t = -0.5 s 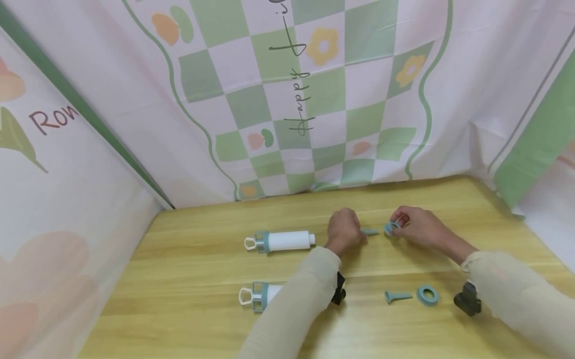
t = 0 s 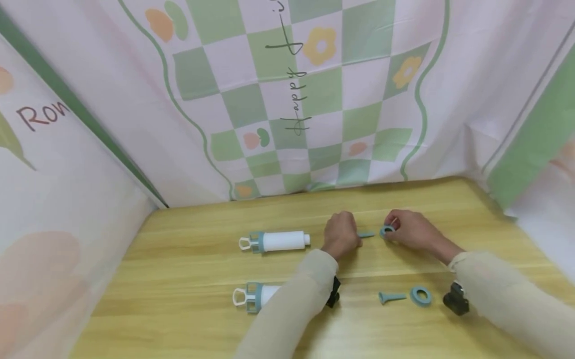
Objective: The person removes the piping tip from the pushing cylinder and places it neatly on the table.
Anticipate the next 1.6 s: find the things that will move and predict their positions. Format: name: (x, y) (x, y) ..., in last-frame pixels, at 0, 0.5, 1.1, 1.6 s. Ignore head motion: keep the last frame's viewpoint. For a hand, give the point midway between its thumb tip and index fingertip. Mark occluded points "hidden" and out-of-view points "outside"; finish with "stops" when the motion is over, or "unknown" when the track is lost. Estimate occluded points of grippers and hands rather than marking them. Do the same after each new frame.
left hand: (370, 240) (371, 238) (375, 230) (381, 230)
right hand: (397, 233) (398, 228) (417, 226) (421, 226)

